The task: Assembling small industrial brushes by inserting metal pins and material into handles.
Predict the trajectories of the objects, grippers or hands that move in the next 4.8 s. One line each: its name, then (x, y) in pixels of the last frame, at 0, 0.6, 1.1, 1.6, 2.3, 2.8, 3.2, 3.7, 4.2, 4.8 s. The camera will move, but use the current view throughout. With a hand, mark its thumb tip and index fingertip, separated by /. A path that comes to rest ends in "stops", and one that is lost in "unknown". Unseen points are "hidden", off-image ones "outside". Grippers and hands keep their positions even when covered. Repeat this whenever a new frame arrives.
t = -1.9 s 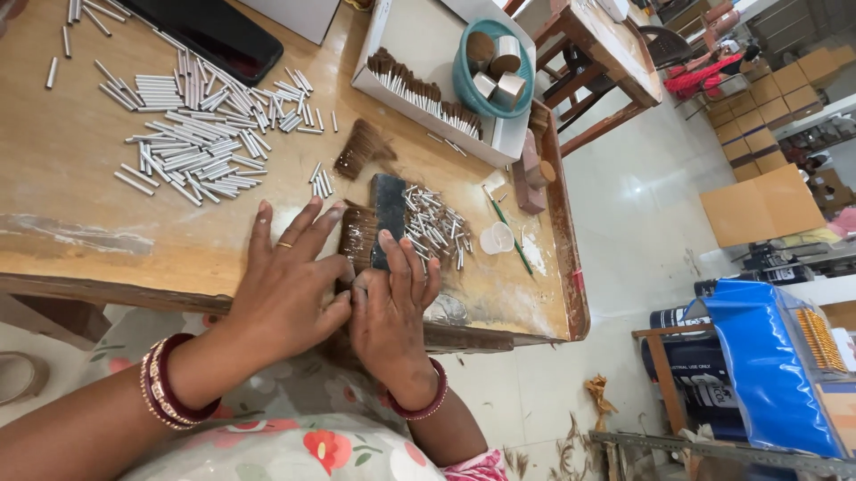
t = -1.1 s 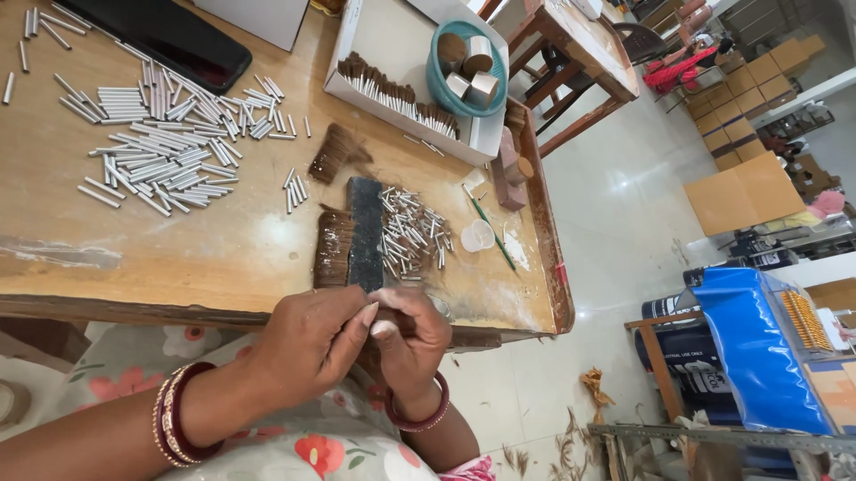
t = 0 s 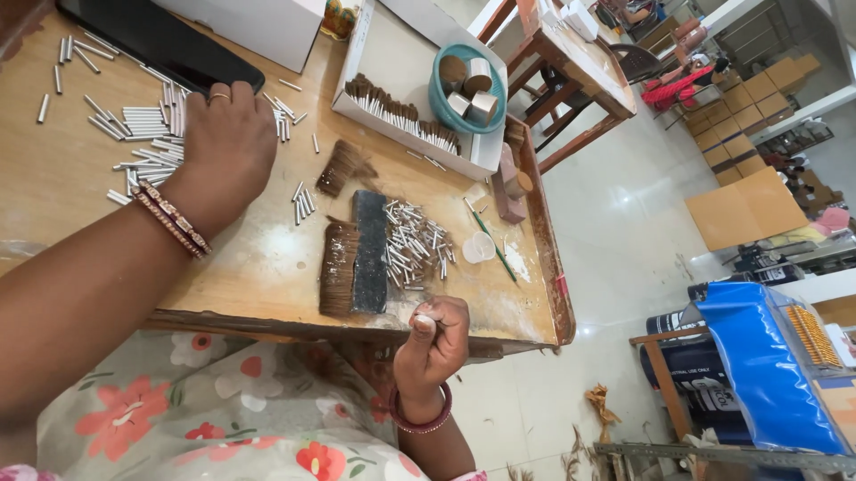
small silver metal tube: hidden (400, 304) (397, 318) (399, 322) (394, 331) hidden hidden hidden hidden hidden
left hand: (251, 145)/(249, 125) (391, 299)/(395, 297) (377, 308)/(383, 309) (382, 319)/(386, 319) (380, 329)/(390, 323) (332, 311)/(337, 229) (308, 271)/(284, 210) (323, 315)/(321, 292) (351, 321)/(340, 306) (361, 321)/(349, 328)
right hand: (424, 317)/(426, 311) (422, 325)/(416, 320) (412, 327)/(426, 323) (403, 332)/(421, 324) (397, 329)/(406, 329) (368, 311)/(378, 294) (342, 318)/(354, 308) (339, 301)/(342, 289) (383, 322)/(391, 312) (373, 326)/(376, 320)

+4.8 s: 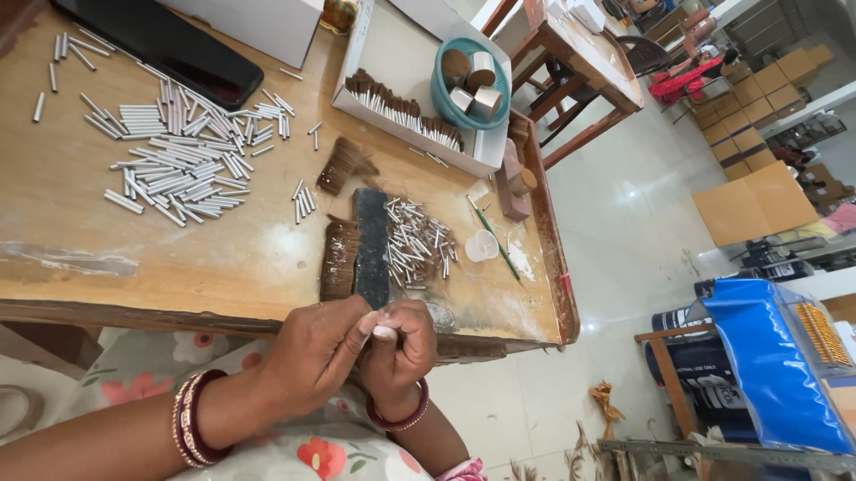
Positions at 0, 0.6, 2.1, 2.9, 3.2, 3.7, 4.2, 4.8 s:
small tuft of brown bristles: (376, 322) (394, 325) hidden hidden hidden hidden hidden hidden
left hand: (368, 319)/(356, 326) (223, 186)/(225, 188) (378, 319)/(383, 317) (379, 331)/(383, 330) (340, 329)/(338, 236) (350, 293)/(345, 232) (318, 316)/(320, 280) (338, 310)/(330, 281)
right hand: (379, 324)/(382, 318) (415, 321)/(418, 317) (402, 337)/(423, 328) (399, 326)/(406, 327) (407, 285)/(426, 261) (367, 310)/(381, 301) (338, 300)/(340, 293) (384, 312)/(388, 306)

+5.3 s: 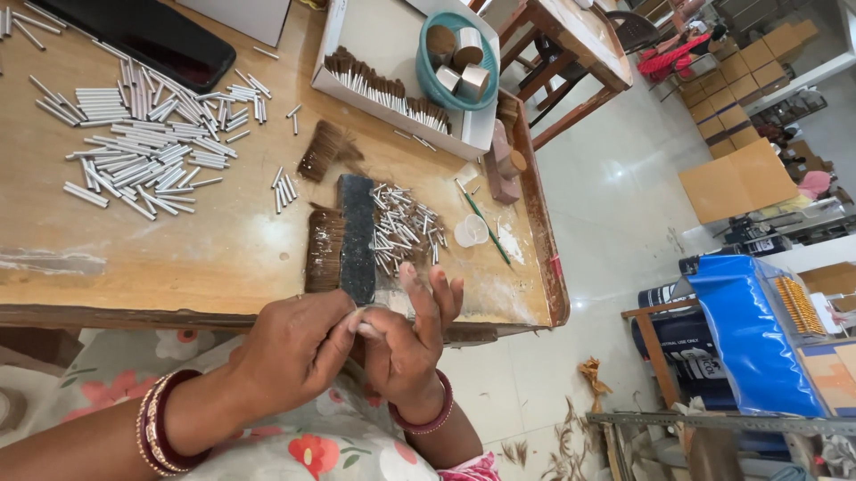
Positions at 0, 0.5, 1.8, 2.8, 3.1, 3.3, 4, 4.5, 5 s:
small silver metal tube: hidden hidden (385, 298) (385, 316) (384, 323) (382, 322) hidden hidden hidden
small tuft of brown bristles: (360, 319) (360, 313) (397, 306) hidden hidden hidden hidden hidden hidden
left hand: (355, 322)/(342, 325) (354, 317)/(344, 322) (368, 287)/(373, 290) (366, 312)/(373, 307) (370, 320)/(372, 323) (364, 322)/(373, 320) (342, 302)/(343, 226) (288, 253)/(255, 194) (320, 294)/(314, 276)
right hand: (372, 317)/(362, 310) (359, 337)/(362, 304) (411, 312)/(404, 305) (390, 326)/(409, 320) (384, 323)/(396, 320) (390, 320)/(397, 320) (357, 298)/(369, 281) (328, 300)/(331, 289) (340, 282)/(345, 271)

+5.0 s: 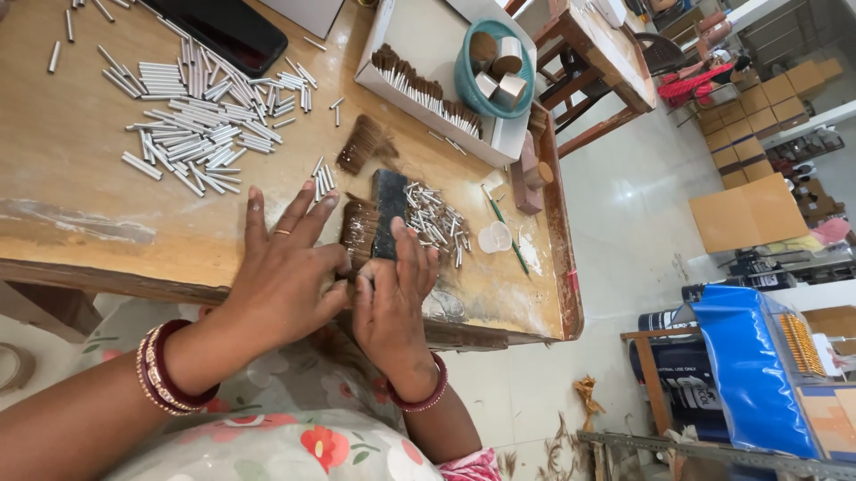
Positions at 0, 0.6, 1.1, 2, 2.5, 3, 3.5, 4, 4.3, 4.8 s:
small tuft of brown bristles: hidden (394, 301) (378, 295) (405, 303) (405, 308) (417, 314) hidden hidden hidden hidden
left hand: (339, 289)/(334, 272) (386, 303)/(373, 304) (356, 285)/(351, 291) (211, 163)/(215, 155) (392, 290)/(399, 285) (388, 293)/(392, 293) (387, 304)/(392, 300) (389, 315)/(393, 314) (385, 315)/(395, 315) (346, 298)/(360, 240)
right hand: (359, 279)/(365, 268) (405, 307)/(411, 295) (393, 318)/(399, 302) (430, 304)/(432, 294) (418, 317)/(416, 308) (426, 319)/(431, 309) (414, 329)/(436, 319) (406, 320)/(417, 316) (411, 317)/(416, 316) (384, 292)/(393, 273)

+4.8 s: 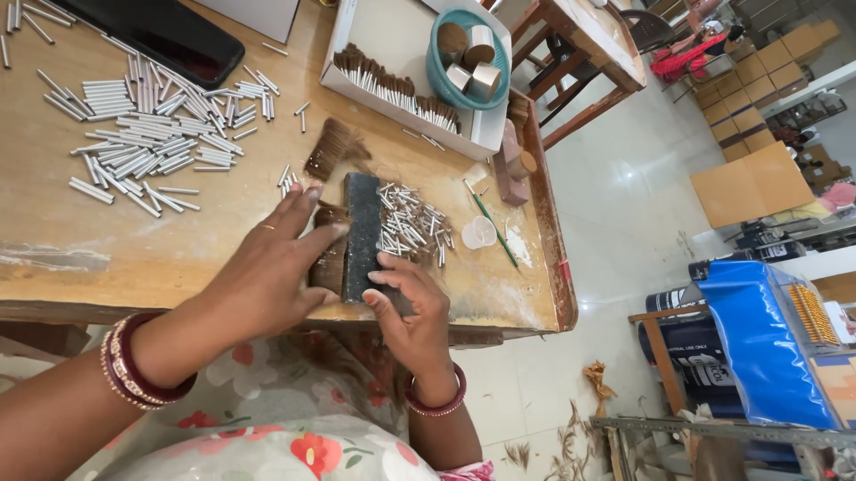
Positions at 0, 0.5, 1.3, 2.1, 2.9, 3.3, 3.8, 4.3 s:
small tuft of brown bristles: hidden hidden (361, 305) (365, 315) (378, 314) (379, 312) (394, 307) hidden
left hand: (329, 300)/(340, 240) (290, 241)/(256, 175) (323, 299)/(316, 274) (347, 298)/(332, 299) (185, 179)/(179, 171) (259, 214)/(267, 198) (364, 286)/(371, 288) (363, 306)/(368, 303)
right hand: (366, 292)/(374, 272) (340, 291)/(349, 281) (379, 293)/(385, 286) (378, 314)/(382, 310) (400, 313)/(405, 304) (397, 315)/(402, 307) (405, 313)/(403, 304) (368, 322)/(391, 311)

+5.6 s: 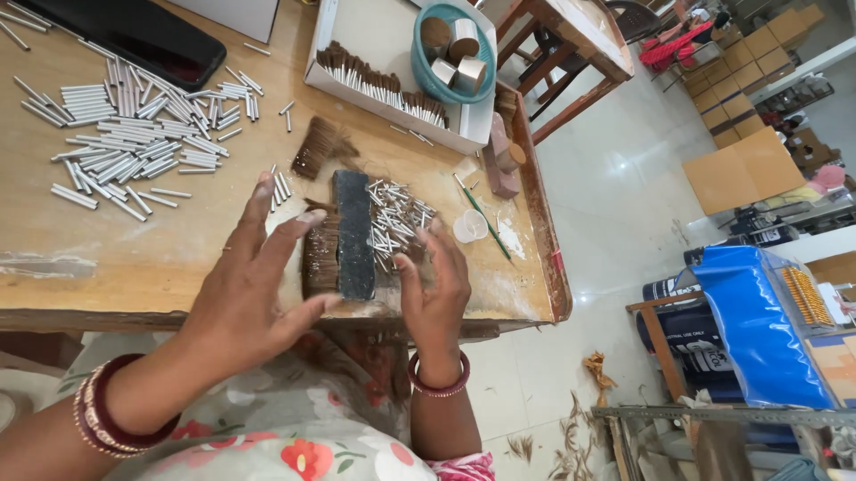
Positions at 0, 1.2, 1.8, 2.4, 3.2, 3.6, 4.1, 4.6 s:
small silver metal tube: hidden hidden hidden hidden (372, 284) (373, 297) (371, 304) (379, 317)
small tuft of brown bristles: hidden hidden (355, 303) (362, 302) (385, 293) (385, 305) hidden hidden
left hand: (327, 296)/(312, 214) (313, 297)/(306, 279) (350, 298)/(336, 302) (259, 238)/(251, 231) (356, 276)/(361, 277) (353, 287)/(361, 289) (351, 299)/(359, 295) (359, 313)/(364, 311)
right hand: (403, 251)/(423, 230) (325, 285)/(330, 272) (366, 304)/(370, 297) (381, 300)/(385, 295) (393, 302)/(388, 296) (393, 314)/(399, 301) (361, 327)/(399, 299) (382, 315)/(391, 311)

